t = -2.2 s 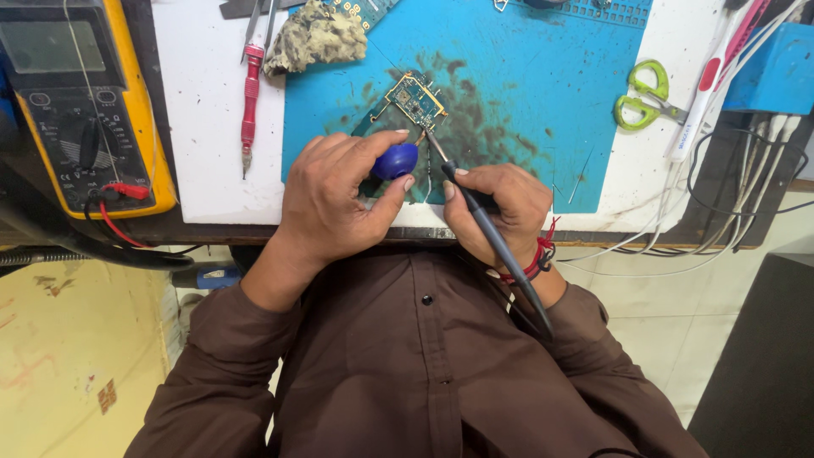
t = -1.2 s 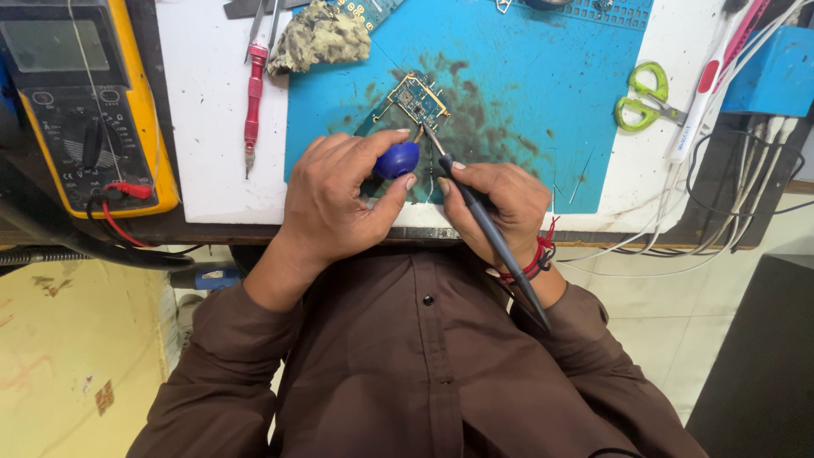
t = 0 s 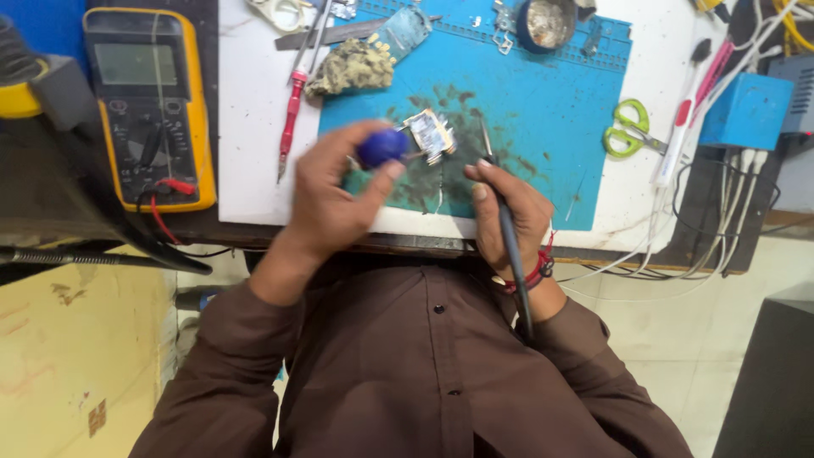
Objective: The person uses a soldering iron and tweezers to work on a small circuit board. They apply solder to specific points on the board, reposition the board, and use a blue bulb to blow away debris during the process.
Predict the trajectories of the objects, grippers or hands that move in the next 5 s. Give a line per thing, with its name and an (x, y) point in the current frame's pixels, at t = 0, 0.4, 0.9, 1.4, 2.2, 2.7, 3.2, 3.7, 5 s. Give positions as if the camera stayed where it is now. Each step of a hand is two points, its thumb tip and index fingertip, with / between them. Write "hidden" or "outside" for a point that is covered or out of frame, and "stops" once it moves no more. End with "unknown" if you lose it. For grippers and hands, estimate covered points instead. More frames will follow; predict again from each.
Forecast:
grey soldering iron: (504, 211) (459, 188) (528, 188) (471, 156) (487, 202) (519, 187) (490, 216) stops
small L-shaped circuit board: (425, 135) (352, 170) (468, 97) (445, 130) (443, 135) (439, 138) (415, 141) stops
blue desoldering wick spool: (383, 148) (336, 101) (423, 132) (360, 137) (323, 99) stops
left hand: (397, 162)/(386, 124) (344, 112)/(322, 79) (425, 152)/(407, 121) (369, 153)/(342, 131) (413, 158)/(409, 132) (428, 165)/(434, 103) (418, 162)/(404, 108) stops
right hand: (472, 183)/(480, 163) (417, 181)/(446, 128) (484, 174)/(522, 136) (418, 162)/(475, 103) (466, 179)/(476, 150) (497, 171)/(513, 130) (461, 191)/(472, 181) stops

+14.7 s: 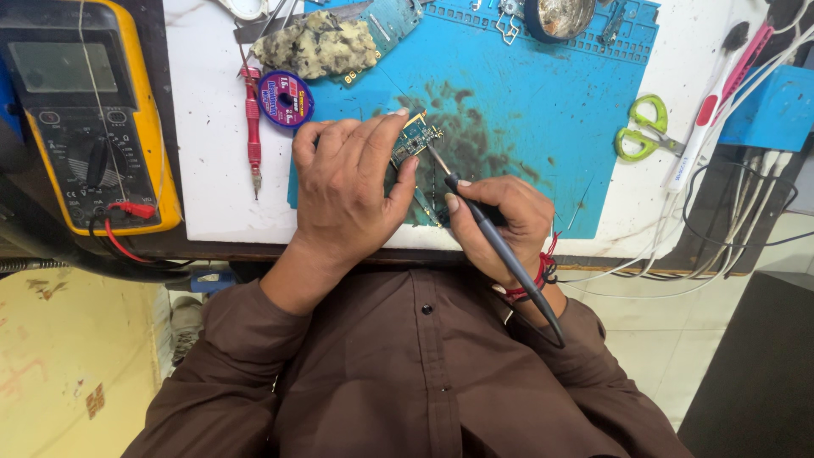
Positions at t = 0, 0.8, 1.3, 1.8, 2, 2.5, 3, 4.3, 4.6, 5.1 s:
grey soldering iron: (485, 225) (485, 225) (508, 220) (531, 217) (527, 214) (514, 219) (486, 230) stops
small L-shaped circuit board: (412, 137) (411, 139) (406, 135) (402, 142) (400, 137) (372, 83) (371, 80) (369, 75) stops
left hand: (413, 159)/(401, 110) (412, 158)/(401, 111) (405, 152)/(392, 102) (433, 225)/(435, 191) (429, 216)/(434, 198) (398, 167)/(397, 144) (410, 194)/(408, 168) stops
right hand: (452, 197)/(463, 187) (452, 196)/(463, 186) (483, 190)/(495, 177) (503, 181)/(521, 167) (502, 180)/(517, 165) (482, 185)/(495, 170) (445, 195)/(457, 189) (443, 193)/(456, 188) (444, 191)/(456, 187) (447, 188)/(459, 182)

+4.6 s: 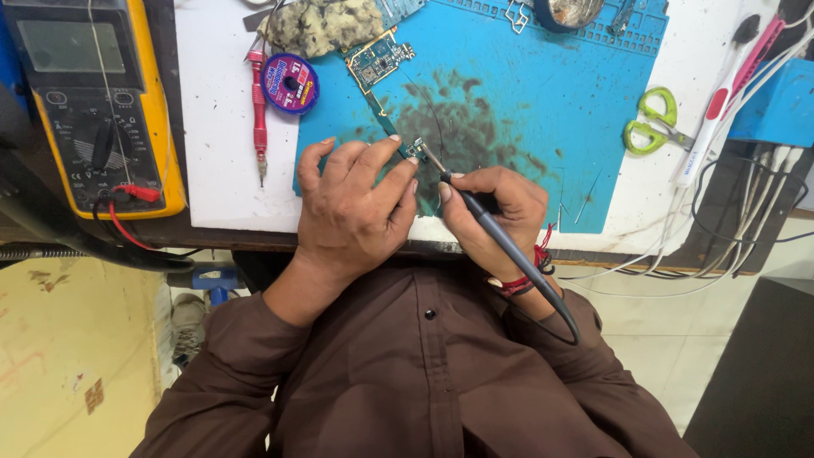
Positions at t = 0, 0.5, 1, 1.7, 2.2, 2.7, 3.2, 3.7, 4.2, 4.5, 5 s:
grey soldering iron: (486, 221) (487, 220) (492, 147) (524, 134) (550, 138) (665, 168) (604, 29) (484, 98) (584, 156) (555, 161) (548, 161)
small L-shaped circuit board: (375, 67) (376, 65) (369, 74) (399, 74) (469, 100) (474, 105) (468, 105) (479, 114) stops
metal tweezers: (273, 15) (273, 15) (273, 15) (273, 15) (273, 15) (273, 15) (273, 15) (255, 4) outside (329, 118) (365, 56)
round metal flux tin: (568, 10) (568, 10) (568, 10) (568, 10) (568, 10) (568, 10) (577, 3) (456, 37) (442, 45) stops
left hand: (412, 185)/(411, 161) (411, 184)/(410, 161) (415, 185)/(417, 147) (416, 169)/(389, 107) (410, 168)/(436, 104) (418, 159)/(437, 115) (431, 165)/(434, 125) unknown
right hand: (447, 187)/(459, 182) (450, 184)/(462, 178) (456, 123)/(488, 92) (495, 97)/(541, 64) (525, 105)/(568, 73) (627, 101)/(606, 103) (548, 16)/outside (435, 66)/outside (522, 145)/(590, 102) (504, 153)/(555, 117) (497, 153)/(543, 115)

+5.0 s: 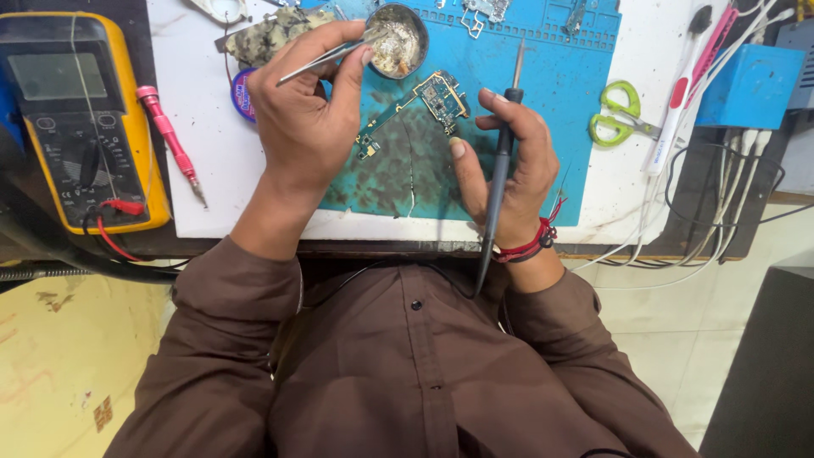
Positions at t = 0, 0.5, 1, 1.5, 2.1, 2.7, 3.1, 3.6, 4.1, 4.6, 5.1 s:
grey soldering iron: (505, 142) (502, 140) (503, 143) (502, 146) (499, 146) (496, 147) (488, 154) (456, 153) (447, 136) (460, 144) (446, 211)
metal tweezers: (328, 59) (335, 59) (304, 53) (314, 64) (325, 57) (309, 60) (279, 142) (274, 152) (280, 144) (290, 152) (296, 153)
left hand: (363, 48)/(356, 27) (368, 48)/(365, 28) (355, 43)/(353, 33) (356, 56)/(351, 36) (363, 47)/(362, 29) (355, 48)/(353, 36) (331, 127)/(327, 118) (322, 139)/(315, 130) (325, 128)/(322, 123) (334, 143)/(330, 136) (337, 143)/(333, 136)

